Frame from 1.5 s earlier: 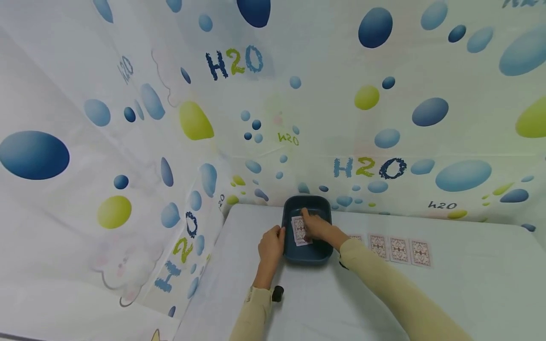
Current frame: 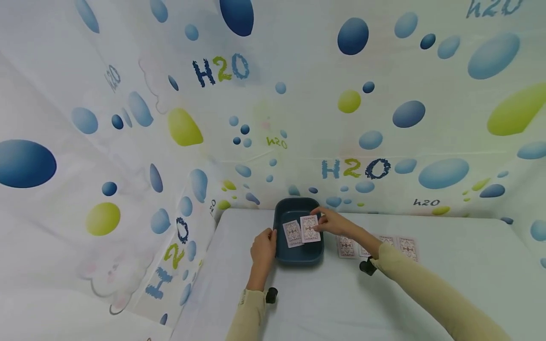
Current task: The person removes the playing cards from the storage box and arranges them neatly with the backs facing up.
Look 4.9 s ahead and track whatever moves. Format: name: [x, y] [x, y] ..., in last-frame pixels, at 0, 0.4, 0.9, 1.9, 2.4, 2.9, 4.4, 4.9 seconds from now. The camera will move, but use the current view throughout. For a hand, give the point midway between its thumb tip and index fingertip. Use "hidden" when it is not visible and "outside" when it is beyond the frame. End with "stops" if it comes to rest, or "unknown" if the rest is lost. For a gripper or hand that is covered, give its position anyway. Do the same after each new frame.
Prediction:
red-backed playing card: [310, 228] [320, 229] [331, 230] [368, 234] [390, 237] [409, 240] [431, 250] [430, 252]
right hand: [305, 220] [316, 221] [326, 223] [364, 226] [385, 229] [403, 231] [425, 245] [423, 239]

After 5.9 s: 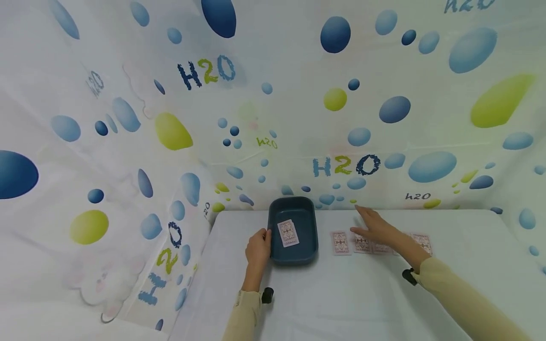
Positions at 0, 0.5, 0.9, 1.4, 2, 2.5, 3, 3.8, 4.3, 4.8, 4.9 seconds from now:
red-backed playing card: [288, 232] [288, 232] [288, 232] [287, 233] [286, 231] [285, 229] [304, 228] [359, 227] [380, 233] [410, 239] [417, 240]
right hand: [347, 217] [308, 213] [287, 219] [277, 228] [278, 227] [279, 223] [299, 221] [352, 220] [373, 226] [404, 233] [410, 233]

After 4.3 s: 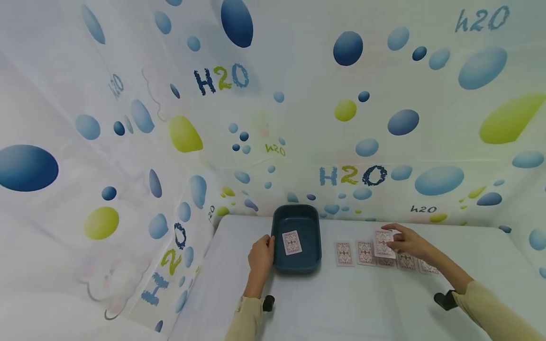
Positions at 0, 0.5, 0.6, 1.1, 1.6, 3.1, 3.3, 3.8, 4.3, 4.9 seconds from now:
red-backed playing card: [385, 243] [416, 251] [422, 253] [450, 257] [453, 261] stops
right hand: [378, 236] [409, 244] [415, 245] [443, 249] [444, 253] [360, 227] [335, 223] [294, 226] [284, 239] [283, 239]

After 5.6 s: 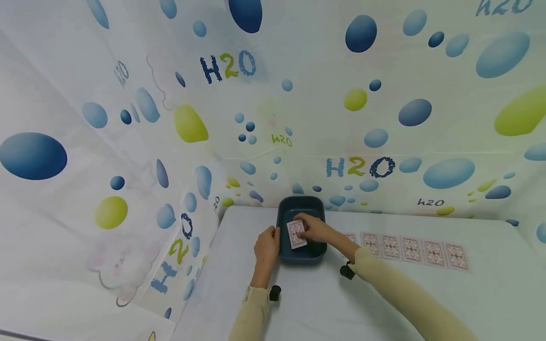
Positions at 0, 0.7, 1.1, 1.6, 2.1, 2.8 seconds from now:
red-backed playing card: [297, 234] [336, 232] [368, 236] [413, 244] [449, 251] hidden
right hand: [289, 227] [329, 225] [361, 227] [406, 235] [439, 243] unknown

